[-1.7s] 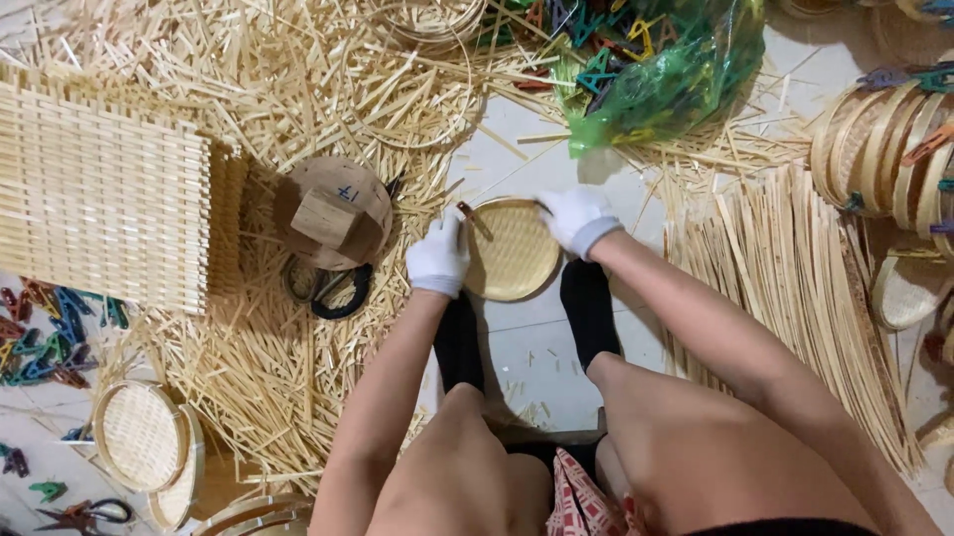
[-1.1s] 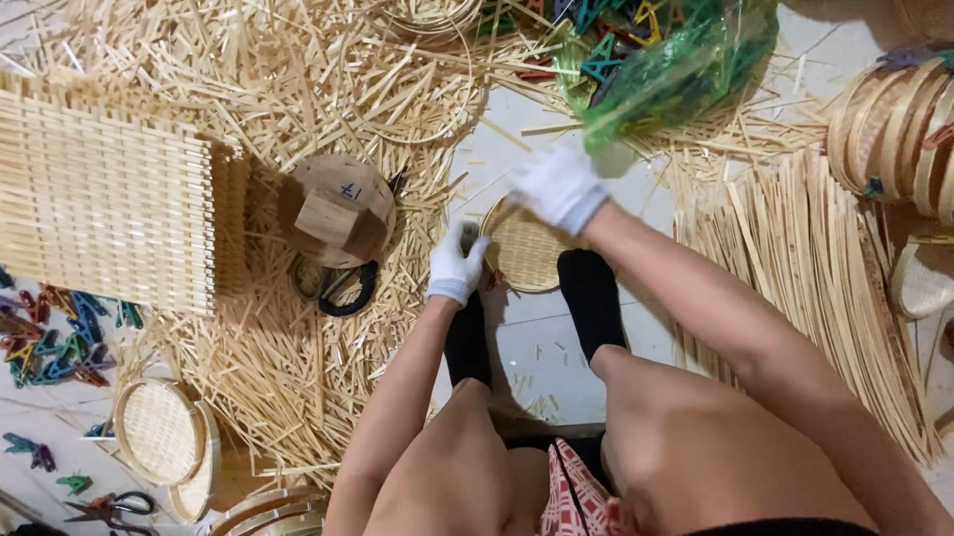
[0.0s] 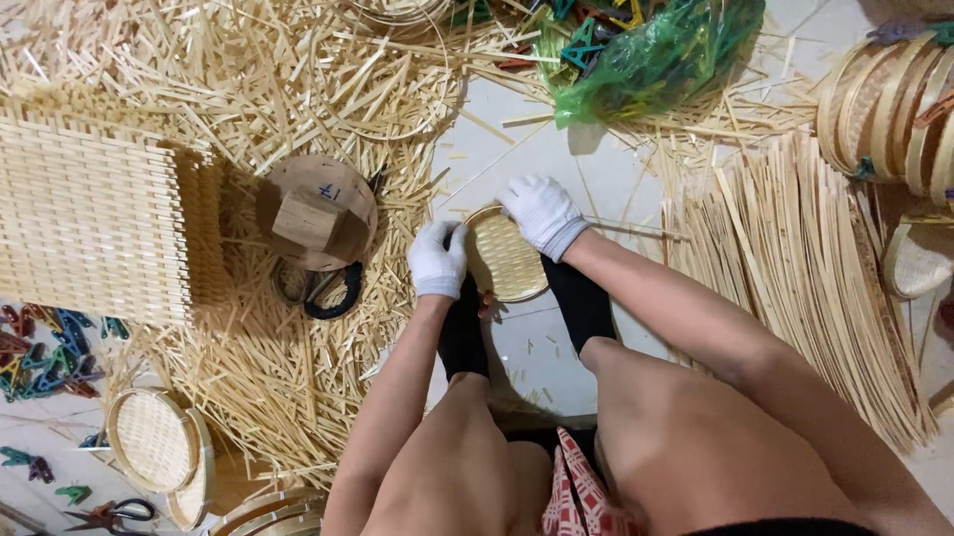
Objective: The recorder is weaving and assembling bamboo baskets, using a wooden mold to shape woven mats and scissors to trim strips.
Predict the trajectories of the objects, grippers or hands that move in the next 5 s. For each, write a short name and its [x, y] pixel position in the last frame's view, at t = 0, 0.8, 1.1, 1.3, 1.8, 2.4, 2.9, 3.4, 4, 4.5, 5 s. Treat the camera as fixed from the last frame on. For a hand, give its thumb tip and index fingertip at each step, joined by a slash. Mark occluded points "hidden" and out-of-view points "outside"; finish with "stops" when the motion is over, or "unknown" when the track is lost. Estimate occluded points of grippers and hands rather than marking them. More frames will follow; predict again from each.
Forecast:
round woven bamboo tray with red clip: [504, 253] [503, 253] [507, 258] [505, 256] [503, 250] [500, 246] [508, 248] [504, 252] [508, 270] stops
left hand: [463, 227]/[458, 227] [453, 247]/[444, 250] [457, 265]/[464, 211] [457, 255]/[469, 214] [473, 215]/[479, 197] [455, 245]/[445, 228] [456, 254]/[465, 204] [475, 217]/[488, 198] [462, 255]/[463, 238] [465, 239]/[465, 235] [469, 241]/[463, 244]
right hand: [511, 212]/[503, 199] [517, 199]/[518, 181] [518, 218]/[521, 205] [517, 214]/[520, 201] [516, 208]/[521, 198] [510, 194]/[521, 187] [522, 202]/[520, 196] [519, 209]/[527, 196] [511, 222]/[510, 220] [513, 226]/[513, 225] [511, 233]/[512, 229]

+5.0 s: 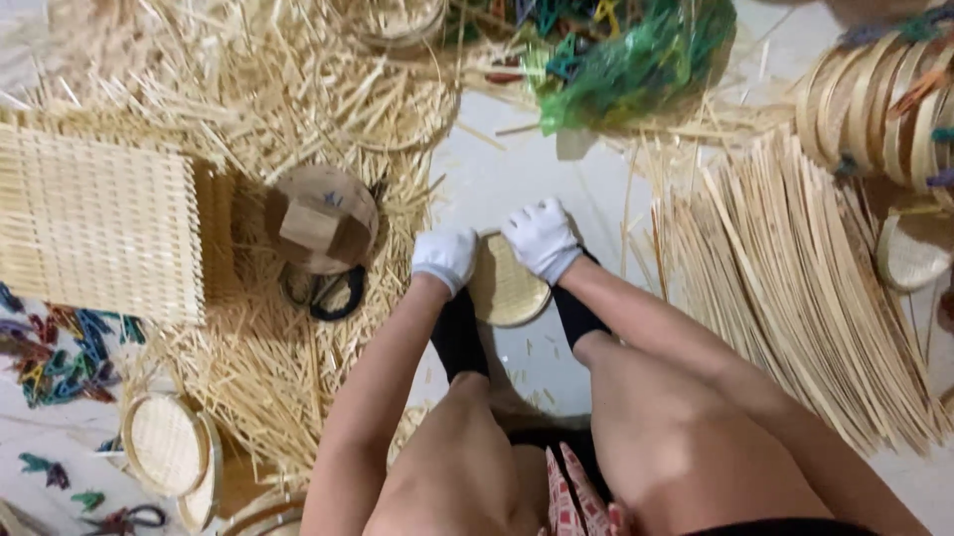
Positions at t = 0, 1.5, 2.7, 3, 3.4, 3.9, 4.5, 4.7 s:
round woven bamboo tray with red clip: [507, 277] [472, 211] [490, 251] [492, 238] [488, 254] [591, 161] outside hidden
left hand: [470, 248]/[464, 251] [419, 234]/[423, 222] [427, 255]/[421, 217] [458, 281]/[420, 217] [450, 285]/[422, 221] [449, 284]/[439, 241] [434, 277]/[428, 248] [428, 274]/[422, 246]
right hand: [510, 238]/[510, 234] [533, 196]/[528, 181] [523, 191]/[515, 187] [531, 182]/[524, 181] [535, 188]/[528, 183] [641, 135]/[633, 129] outside outside

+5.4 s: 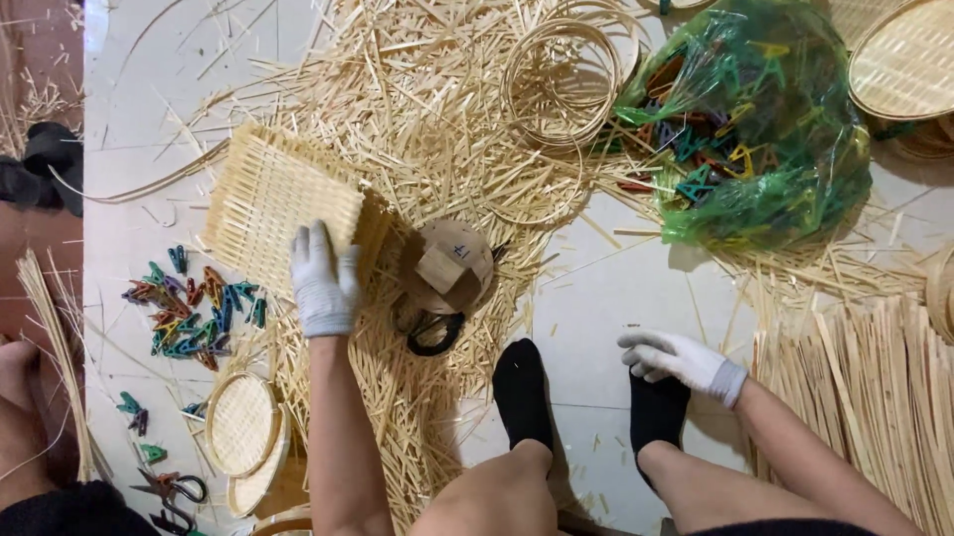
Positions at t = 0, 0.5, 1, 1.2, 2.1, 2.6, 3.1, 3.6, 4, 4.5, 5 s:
square woven bamboo mat: [286, 213] [448, 224] [596, 304] [596, 302] [575, 299] [628, 280] [593, 338] [596, 343] [583, 345] [585, 342] [589, 340]
square woven bamboo mat: hidden hidden hidden [567, 294] [547, 297] [198, 201] [343, 220] stops
round wooden mold with block handle: [447, 266] [447, 266] [447, 266] [447, 266] [447, 266] [447, 266] [463, 264] [548, 316] [586, 353] stops
left hand: [349, 248]/[315, 220] [401, 308]/[417, 296] [575, 360]/[536, 285] [606, 387]/[565, 298] [565, 373]/[544, 292] [342, 305]/[297, 257] [443, 284]/[431, 248] [549, 332]/[538, 281] [591, 377]/[599, 322] stops
right hand: [639, 352]/[622, 346] [597, 356]/[578, 322] [618, 333]/[619, 300] [590, 336]/[593, 292] [564, 337]/[571, 290] [680, 316]/[675, 276] [644, 346]/[631, 329] [629, 352]/[630, 343] [630, 352]/[631, 346] [628, 349]/[625, 345] [635, 342]/[620, 339]

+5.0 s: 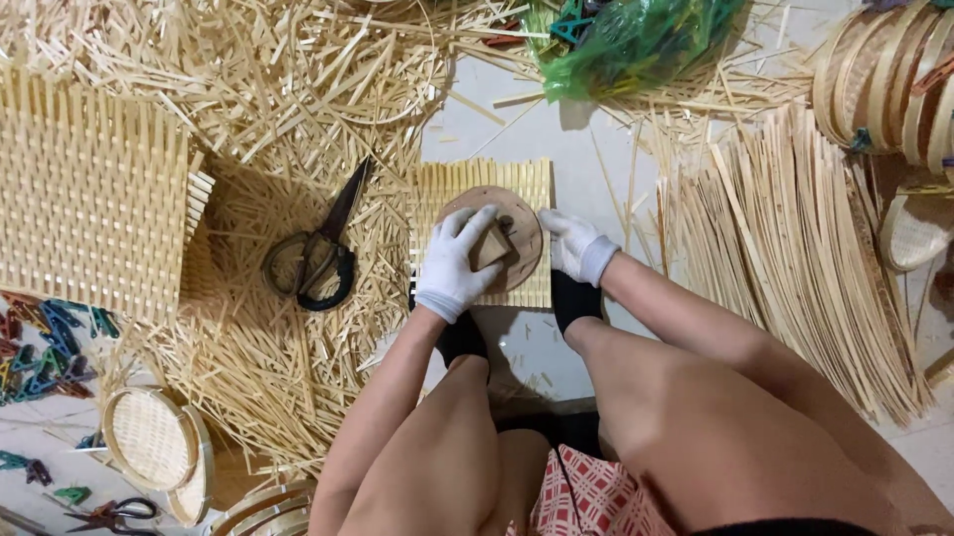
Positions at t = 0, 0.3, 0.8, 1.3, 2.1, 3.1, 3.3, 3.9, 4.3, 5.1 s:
square woven bamboo mat: [481, 234] [487, 234] [512, 242] [522, 244] [540, 217] [547, 217] [536, 226] [526, 230] [518, 240] [487, 205]
round wooden mold with block handle: [489, 240] [491, 239] [521, 255] [531, 257] [542, 229] [550, 231] [542, 239] [533, 244] [530, 258] [479, 232]
left hand: [497, 267]/[490, 206] [498, 270]/[485, 206] [414, 211]/[412, 198] [427, 228]/[422, 219] [429, 264]/[434, 255] [285, 252]/[290, 260] [337, 236]/[335, 242] [323, 202]/[327, 204] [430, 219]/[430, 213] [241, 364]/[221, 361]
right hand: [540, 211]/[526, 210] [515, 224]/[505, 224] [558, 237]/[540, 221] [566, 239]/[548, 222] [580, 217]/[563, 201] [588, 215]/[570, 194] [578, 221]/[562, 204] [566, 227]/[548, 208] [563, 239]/[543, 213] [532, 215]/[510, 185]

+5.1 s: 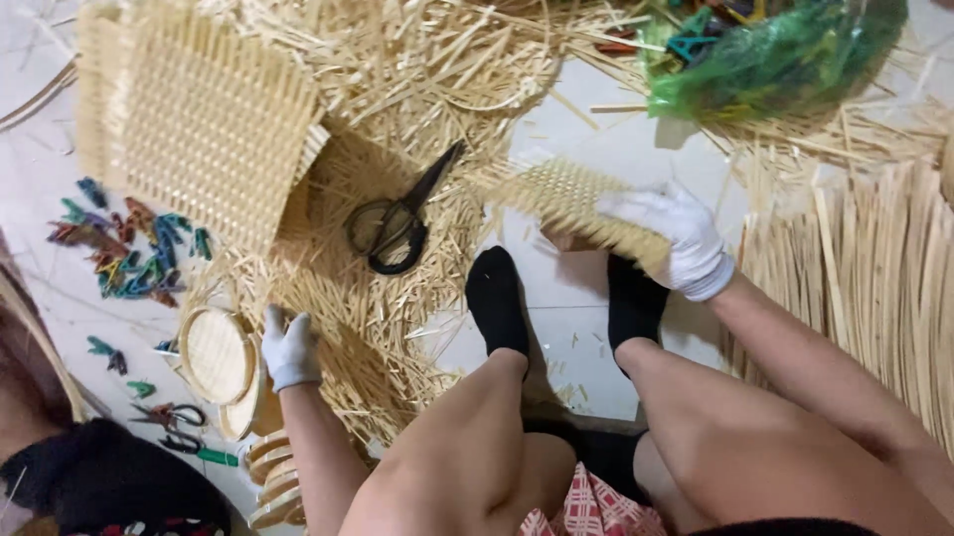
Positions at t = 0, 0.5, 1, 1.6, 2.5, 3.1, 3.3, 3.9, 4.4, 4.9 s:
square woven bamboo mat: [581, 213] [562, 228] [570, 225] [572, 228] [570, 195] [562, 201] [568, 205] [558, 179] [566, 195] [571, 202]
left hand: [306, 314]/[288, 307] [340, 307]/[336, 283] [553, 241]/[566, 211] [550, 198]/[537, 151] [540, 230]/[562, 192] [538, 251]/[562, 204] [531, 259]/[561, 210] [567, 250]/[574, 205] [560, 238]/[578, 197] [573, 245]/[572, 196]
right hand: [624, 231]/[609, 198] [606, 245]/[572, 246] [613, 254]/[580, 240] [603, 225]/[599, 146] [602, 205]/[591, 187] [595, 259]/[589, 191] [597, 252]/[589, 193] [582, 234]/[584, 192] [540, 155]/[538, 119] [593, 187]/[612, 153]

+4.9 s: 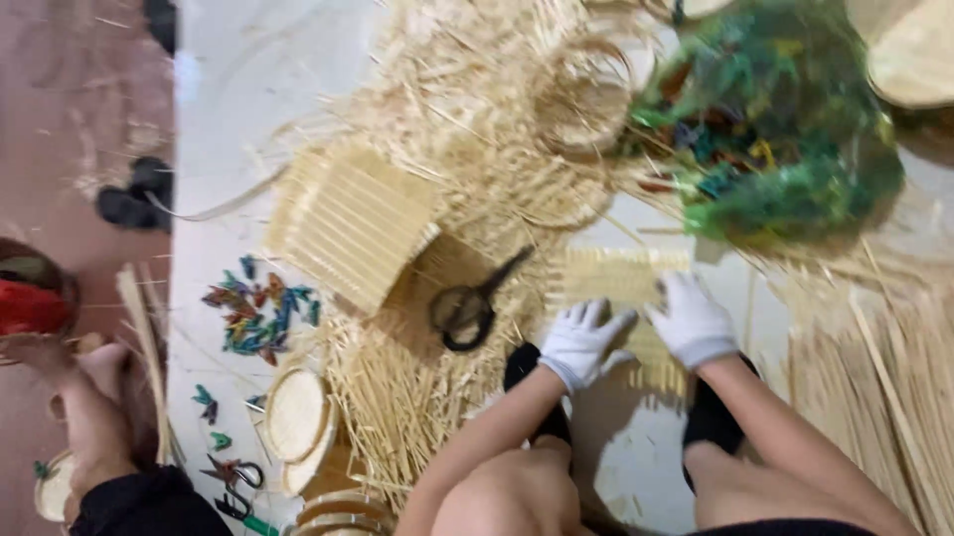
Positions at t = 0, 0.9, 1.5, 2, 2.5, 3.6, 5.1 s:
thin bamboo ring: [563, 189] [563, 189] [563, 189] [563, 189] [561, 192] [538, 364] [632, 330]
left hand: [625, 354]/[624, 311] [587, 324]/[569, 308] [594, 316]/[575, 307] [566, 276]/[565, 270] [515, 183]/[505, 173] [483, 316]/[487, 293] [583, 321]/[577, 301]
right hand: [642, 306]/[657, 281] [666, 321]/[685, 310] [613, 361]/[617, 315] [610, 362]/[605, 306] [612, 359]/[604, 301] [613, 345]/[607, 310] [681, 318]/[686, 308]

